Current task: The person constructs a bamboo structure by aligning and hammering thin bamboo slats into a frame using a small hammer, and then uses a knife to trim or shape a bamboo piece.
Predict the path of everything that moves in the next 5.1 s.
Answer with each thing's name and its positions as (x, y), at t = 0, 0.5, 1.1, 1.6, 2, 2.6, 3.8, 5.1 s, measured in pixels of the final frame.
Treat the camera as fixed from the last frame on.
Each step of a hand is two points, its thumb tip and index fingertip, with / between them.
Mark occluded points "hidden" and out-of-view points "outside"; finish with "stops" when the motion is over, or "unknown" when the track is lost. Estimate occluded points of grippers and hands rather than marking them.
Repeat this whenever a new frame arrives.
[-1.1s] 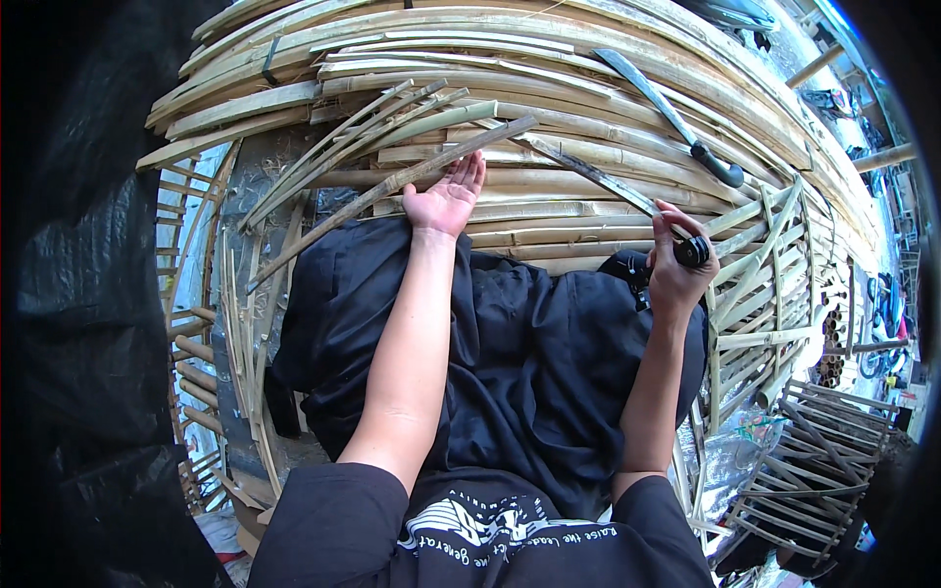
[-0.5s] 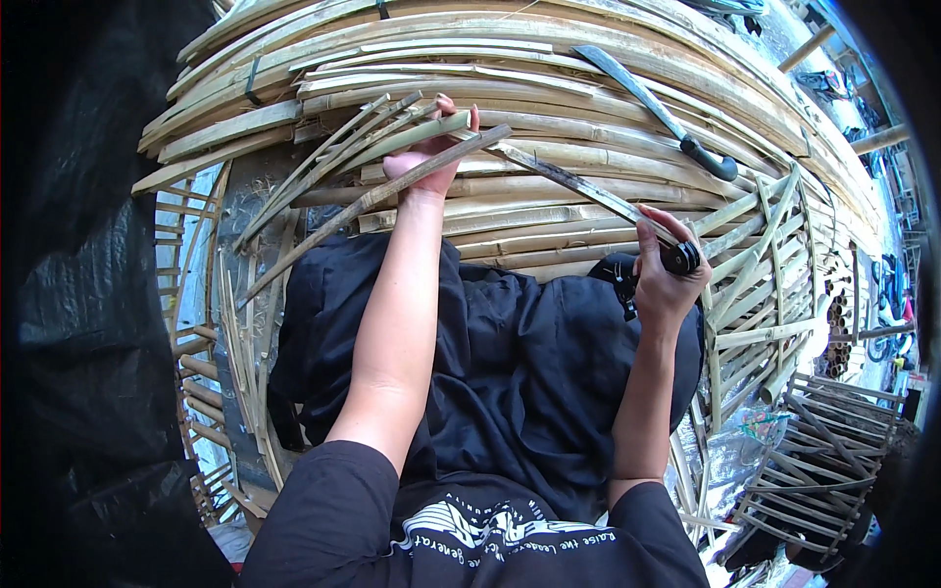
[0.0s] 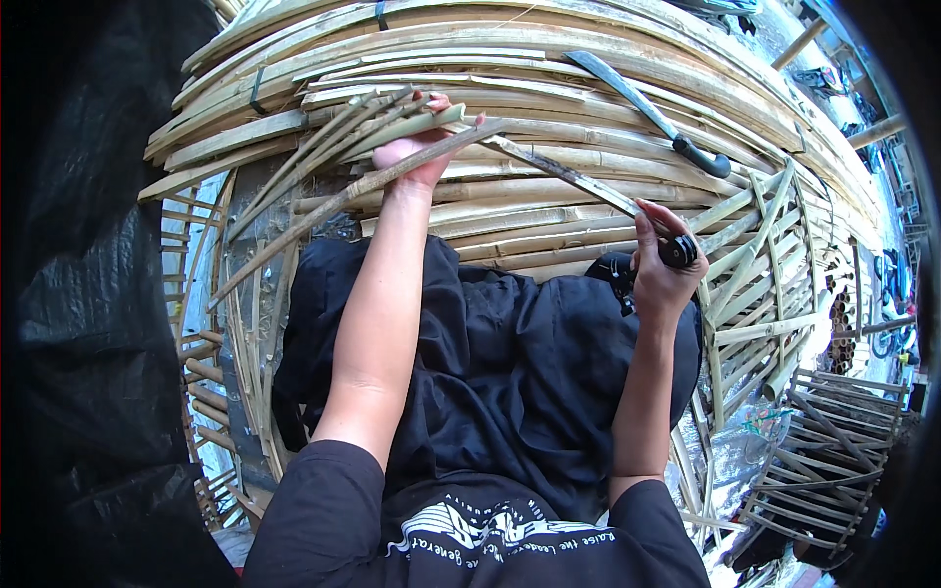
partly built bamboo slat frame: (448, 144) (416, 158) (416, 161) (433, 137) (430, 135) (430, 137) (435, 137) (449, 133)
small black claw hammer: (657, 265) (615, 244) (585, 217) (593, 193) stops
left hand: (382, 107)/(418, 92) (336, 129)/(361, 115) (339, 143)/(368, 138) (369, 116)/(389, 131) (388, 125)/(384, 147) (387, 138)/(386, 154) (398, 141)/(381, 160) (420, 129)/(406, 143)
right hand: (639, 215)/(645, 203) (594, 199)/(597, 194) (566, 170)/(567, 175) (583, 141)/(582, 144) stops

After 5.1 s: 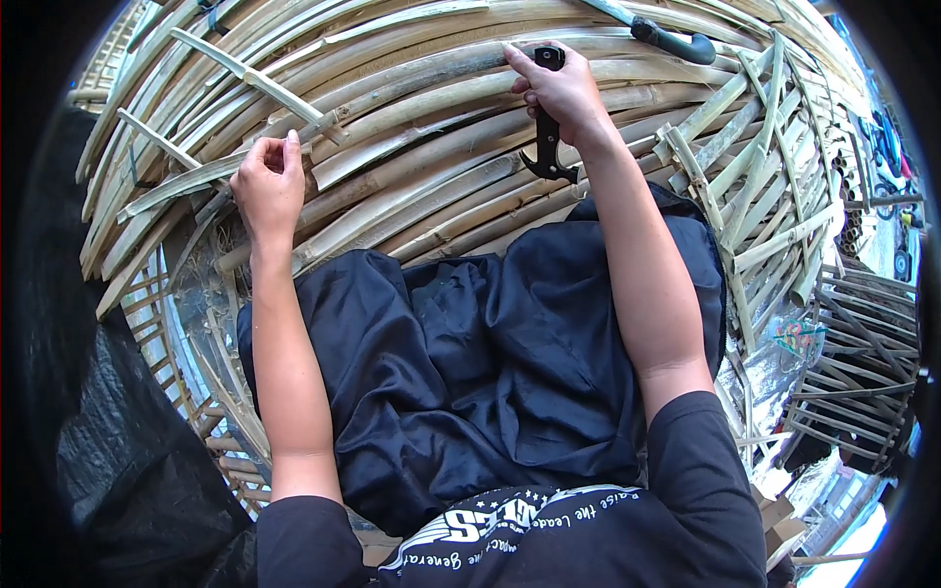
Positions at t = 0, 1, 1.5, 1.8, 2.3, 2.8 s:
partly built bamboo slat frame: (313, 128) (291, 152) stops
small black claw hammer: (547, 125) (593, 124) (653, 139) (630, 219) (490, 391) (404, 369)
left hand: (293, 130)/(286, 152) (284, 129)/(282, 149) (338, 146)/(336, 151) (523, 285)/(521, 277) (430, 331)/(499, 353) (365, 315)/(409, 316)
right hand: (502, 50)/(512, 58) (572, 35)/(575, 49) (663, 30)/(643, 39) (712, 92)/(674, 114) (428, 521)/(445, 502) (688, 431)/(689, 426)

